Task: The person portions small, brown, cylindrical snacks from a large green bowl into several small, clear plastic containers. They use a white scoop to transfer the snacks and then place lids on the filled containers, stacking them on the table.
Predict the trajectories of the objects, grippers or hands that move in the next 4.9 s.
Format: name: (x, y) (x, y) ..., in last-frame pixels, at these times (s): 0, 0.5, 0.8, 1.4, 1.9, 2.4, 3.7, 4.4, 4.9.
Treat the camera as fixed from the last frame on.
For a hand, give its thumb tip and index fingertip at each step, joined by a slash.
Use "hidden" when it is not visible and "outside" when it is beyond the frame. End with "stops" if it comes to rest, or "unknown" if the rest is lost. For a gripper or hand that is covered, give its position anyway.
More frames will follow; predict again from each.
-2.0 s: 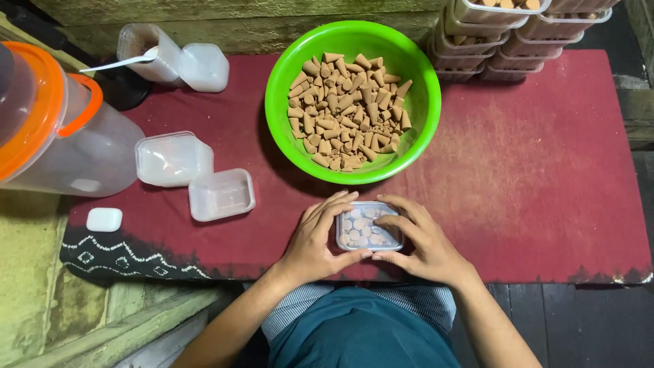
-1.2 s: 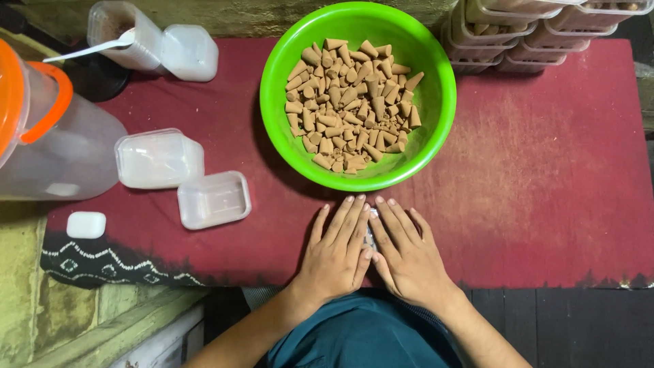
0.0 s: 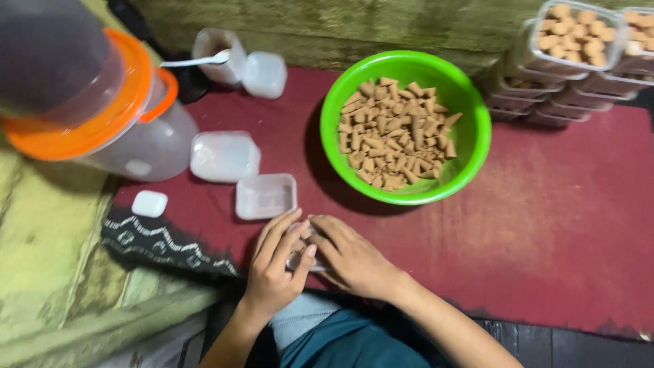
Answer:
clear lidded container of brown snacks: (306, 248) (317, 243) (299, 239) (293, 239) stops
clear container of brown snacks: (574, 39) (594, 36) (584, 37) (475, 174) (379, 251) (382, 247) (391, 245) (392, 248) (382, 252)
clear plastic lid: hidden hidden hidden hidden (226, 155) (267, 149) (394, 241) (394, 247) (382, 251)
left hand: (311, 246)/(307, 223) (357, 266)/(363, 256) (326, 256)/(341, 248) (250, 175)/(252, 158) (226, 184)/(236, 130) (282, 187)/(276, 106) (389, 270)/(385, 221) (409, 284)/(428, 246) (379, 263)/(417, 245)
right hand: (313, 266)/(308, 231) (548, 110)/outside (541, 74)/outside (483, 223)/(474, 138) (387, 279)/(374, 230) (388, 281)/(396, 219) (395, 271)/(384, 234) (652, 73)/outside (618, 41)/(648, 26)

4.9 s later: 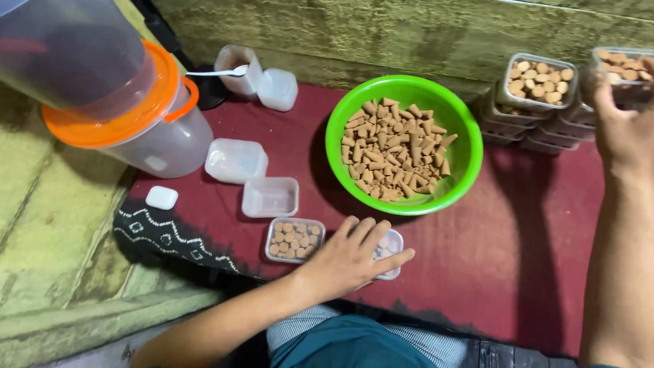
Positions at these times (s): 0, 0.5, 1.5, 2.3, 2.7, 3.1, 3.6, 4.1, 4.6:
clear container of brown snacks: (376, 254) (295, 243) (287, 235) stops
clear container of brown snacks: (625, 72) (531, 143) (381, 257) stops
clear plastic lid: (376, 251) (295, 241) (287, 234) stops
clear plastic lid: hidden hidden (238, 157) (263, 144) (382, 231) (385, 232) (363, 236) (204, 209) (170, 256)
clear plastic lid: hidden hidden hidden (270, 143) (387, 230) (391, 231) (392, 241) (292, 125) (263, 125)
left hand: (373, 265)/(409, 249) (310, 266)/(325, 230) (224, 178)/(246, 142) (281, 191)/(277, 109) (383, 277)/(390, 186) (384, 273)/(394, 186) (358, 268)/(367, 183) (210, 230)/(175, 175) (173, 271)/(145, 229)

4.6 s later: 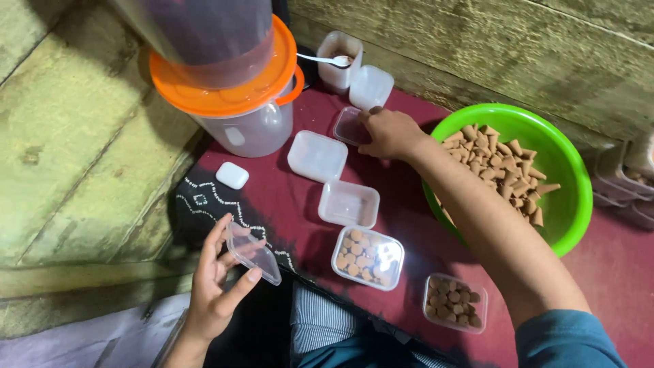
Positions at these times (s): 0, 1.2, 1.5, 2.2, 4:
clear container of brown snacks: (455, 303) (463, 303) (457, 302) (457, 303) (290, 228)
clear container of brown snacks: outside outside outside outside (593, 319)
clear plastic lid: (252, 252) (471, 304) (463, 302) (463, 303) (291, 227)
left hand: (256, 270)/(230, 216) (477, 340)/(478, 292) (463, 326)/(467, 289) (453, 323)/(464, 290) (316, 225)/(304, 195)
right hand: (361, 149)/(367, 125) (496, 346)/(487, 307) (495, 345)/(478, 313) (499, 344)/(490, 317) (565, 365)/(599, 304)

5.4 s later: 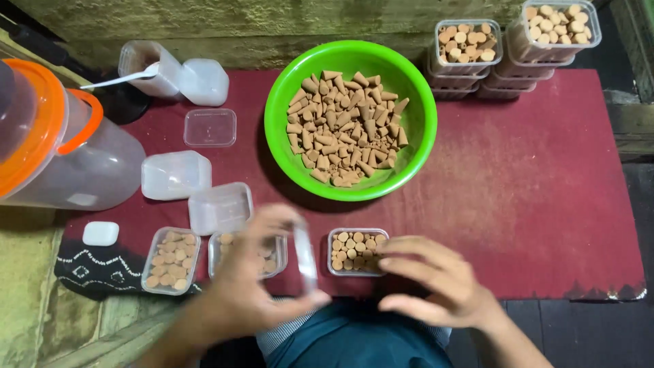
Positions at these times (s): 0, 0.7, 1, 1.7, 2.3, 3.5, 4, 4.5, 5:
clear container of brown snacks: (358, 251) (364, 252) (361, 253) (329, 253) (317, 256) (318, 250) stops
clear container of brown snacks: (558, 27) (558, 27) (558, 27) (558, 27) (558, 27) (560, 21) (445, 211) (425, 236) (422, 237)
clear plastic lid: (305, 256) (364, 251) (361, 252) (330, 251) (317, 254) stops
clear plastic lid: hidden hidden hidden hidden (175, 179) (292, 284) (372, 273) (414, 258) (419, 240)
left hand: (321, 296)/(295, 219) (363, 270)/(359, 232) (355, 264)/(358, 228) (241, 239)/(261, 218) (167, 210)/(170, 155) (262, 247)/(288, 251) (394, 307)/(344, 246) (429, 292)/(391, 230) (436, 273)/(405, 216)
right hand: (383, 304)/(385, 260) (378, 280)/(365, 258) (376, 281)/(358, 258) (345, 284)/(328, 258) (329, 289)/(312, 262) (551, 33)/(551, 49) (444, 237)/(439, 227) (432, 300)/(438, 248) (437, 270)/(422, 243)

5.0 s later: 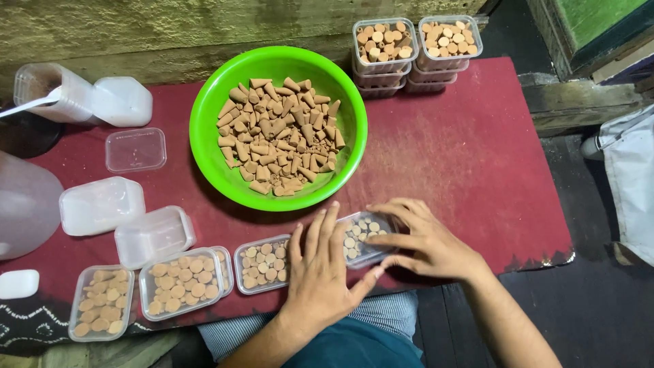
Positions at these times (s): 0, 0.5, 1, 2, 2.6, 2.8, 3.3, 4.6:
clear container of brown snacks: (449, 40) (449, 40) (449, 40) (449, 40) (449, 40) (454, 37) (437, 94) (345, 248)
left hand: (382, 269)/(346, 217) (376, 252)/(360, 211) (359, 244)/(330, 209) (359, 259)/(328, 222) (372, 273)/(375, 243) (352, 268)/(370, 251) (336, 282)/(346, 270) (95, 239)/(94, 175)
right hand: (383, 266)/(366, 242) (377, 253)/(364, 207) (373, 259)/(369, 200) (373, 250)/(368, 205) (409, 194)/(411, 156) (445, 80)/(456, 59) (449, 110)/(449, 117) (368, 265)/(348, 265)

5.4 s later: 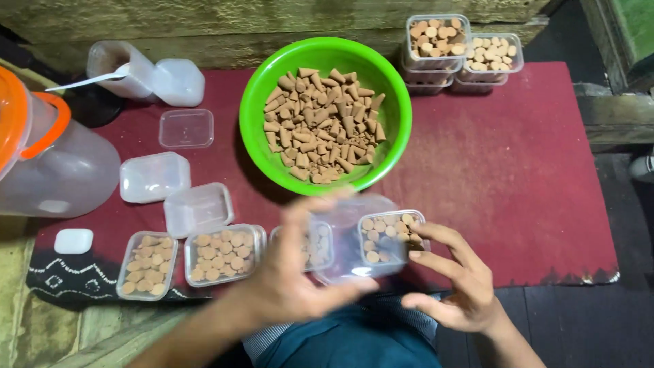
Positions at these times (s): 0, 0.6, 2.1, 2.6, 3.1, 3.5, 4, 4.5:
clear container of brown snacks: (392, 238) (402, 235) (303, 256) (291, 255) stops
clear container of brown snacks: (437, 39) (437, 39) (437, 39) (437, 39) (438, 43) (442, 52) (403, 222) (386, 249)
clear plastic lid: (355, 240) (401, 235) (304, 254) (291, 254) stops
clear plastic lid: hidden hidden hidden hidden (158, 180) (155, 179) (140, 151) (304, 186)
left hand: (362, 281)/(331, 195) (417, 253)/(400, 203) (295, 279)/(311, 227) (246, 240)/(243, 200) (150, 204)/(152, 160) (152, 208)/(160, 160) (157, 187)/(129, 105) (312, 221)/(284, 145)
right hand: (406, 300)/(414, 255) (412, 270)/(402, 240) (321, 282)/(306, 249) (418, 173)/(416, 152) (446, 61)/(445, 64) (458, 68)/(453, 77) (415, 253)/(421, 246) (397, 274)/(398, 271)

